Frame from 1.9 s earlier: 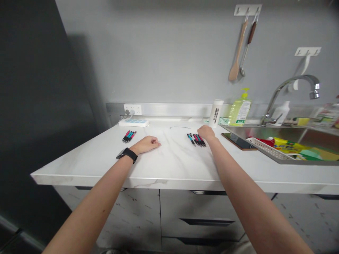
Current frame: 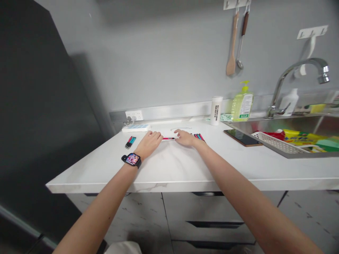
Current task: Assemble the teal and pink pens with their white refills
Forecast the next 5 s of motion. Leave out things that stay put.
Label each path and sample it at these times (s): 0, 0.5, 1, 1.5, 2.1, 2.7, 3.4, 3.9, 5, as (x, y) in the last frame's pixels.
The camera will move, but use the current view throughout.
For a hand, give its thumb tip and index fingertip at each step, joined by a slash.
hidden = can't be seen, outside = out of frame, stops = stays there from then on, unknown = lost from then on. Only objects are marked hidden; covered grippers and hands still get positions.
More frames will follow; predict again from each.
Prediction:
black pen grip tip: hidden (158, 137) (157, 141) (158, 144) (162, 140) (159, 142) stops
left hand: (158, 140)/(160, 141) (157, 141)/(157, 138) (158, 145)/(157, 145) (159, 144)/(156, 148) (159, 141)/(159, 141) (158, 143)/(159, 143) (158, 144)/(156, 147) (159, 144)/(155, 146) (159, 144)/(158, 143)
right hand: (176, 140)/(174, 133) (172, 135)/(170, 136) (171, 135)/(171, 137) (171, 136)/(170, 140) (173, 143)/(170, 141) (172, 139)/(170, 141) (168, 141)/(169, 142) (167, 142)/(169, 141) (168, 140)/(172, 144)

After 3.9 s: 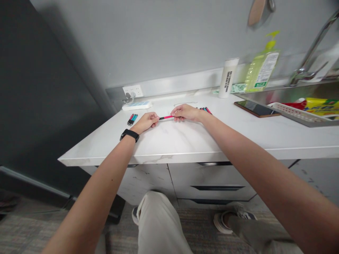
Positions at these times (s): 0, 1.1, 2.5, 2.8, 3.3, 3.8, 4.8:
left hand: (161, 119)/(157, 121) (161, 119)/(160, 118) (162, 117)/(161, 118) (160, 114)/(159, 120) (160, 113)/(159, 121) (162, 116)/(159, 120) (165, 119)/(164, 118)
right hand: (170, 116)/(172, 116) (171, 115)/(176, 118) (171, 118)/(170, 123) (170, 119)/(169, 121) (170, 117)/(171, 121) (171, 119)/(170, 119) (172, 118)/(171, 117)

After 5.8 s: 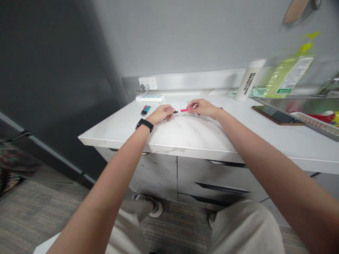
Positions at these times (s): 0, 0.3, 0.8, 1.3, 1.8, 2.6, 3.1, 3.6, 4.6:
pink pen barrel: (186, 110) (188, 111) (193, 111) (196, 108) (195, 109) hidden hidden hidden (196, 108)
black pen grip tip: (175, 112) (171, 113) (168, 113) (169, 112) (168, 112) (169, 111) stops
white pen refill: (179, 111) (179, 114) (179, 114) (179, 113) (177, 111) (179, 108) (191, 102) (191, 103) (194, 103)
left hand: (176, 111)/(174, 113) (171, 116)/(173, 115) (169, 116)/(172, 116) (170, 115)/(173, 115) (170, 114)/(171, 115) (176, 114)/(175, 112) (176, 115)/(174, 112) (179, 113)/(178, 115) (174, 115)/(174, 117)
right hand: (186, 113)/(187, 111) (188, 114)/(189, 113) (196, 111)/(191, 111) (198, 107)/(192, 104) (198, 111)/(193, 109) (182, 110)/(181, 110) (189, 102)/(190, 101) (187, 104)/(189, 103) (197, 101)/(201, 94)

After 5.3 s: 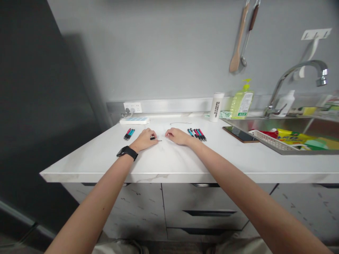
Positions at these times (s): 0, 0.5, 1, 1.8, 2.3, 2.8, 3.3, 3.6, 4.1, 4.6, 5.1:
right hand: (169, 135)/(165, 137) (177, 135)/(174, 136) (176, 136)/(173, 137) (175, 135)/(170, 138) (181, 135)/(175, 136) (175, 136)/(171, 138) (179, 132)/(175, 133) (178, 135)/(175, 135) (178, 136)/(175, 135) (176, 136)/(175, 135) (175, 137)/(173, 137)

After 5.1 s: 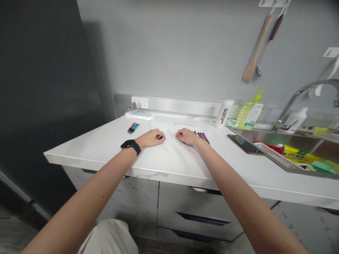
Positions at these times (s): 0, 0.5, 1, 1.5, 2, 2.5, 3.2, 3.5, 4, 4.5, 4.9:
left hand: (163, 141)/(165, 140) (163, 139)/(163, 140) (165, 140)/(162, 141) (164, 142)/(165, 140) (165, 141)/(167, 140) (167, 142)/(165, 140) (162, 139)/(166, 138) (158, 137)/(160, 134) stops
right hand: (178, 137)/(176, 138) (179, 138)/(176, 137) (180, 138)/(176, 137) (181, 137)/(176, 137) (181, 137)/(176, 137) (182, 137)/(176, 137) (182, 136)/(176, 137) (175, 136)/(169, 137) (167, 139)/(165, 140) (170, 135)/(168, 135) (166, 143)/(163, 142)

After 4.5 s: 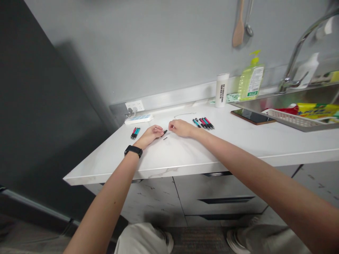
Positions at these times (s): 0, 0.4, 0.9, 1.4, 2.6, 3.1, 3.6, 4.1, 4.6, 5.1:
pink pen barrel: (182, 127) (182, 127) (182, 127) (182, 127) (182, 127) (182, 127) (182, 127) (178, 128) (173, 130) (174, 131)
white pen refill: hidden hidden hidden hidden (175, 131) (170, 127) (165, 130) stops
small pen spring: (165, 139) (166, 140) (169, 129) (167, 130) hidden hidden hidden hidden hidden hidden
right hand: (171, 129)/(169, 130) (169, 138)/(166, 138) (172, 128)/(170, 129) (171, 128)/(168, 130) (180, 130)/(179, 129) (175, 125)/(173, 126) (167, 132)/(167, 131) (180, 127)/(178, 126) (173, 130)/(167, 130) (172, 131)/(167, 131)

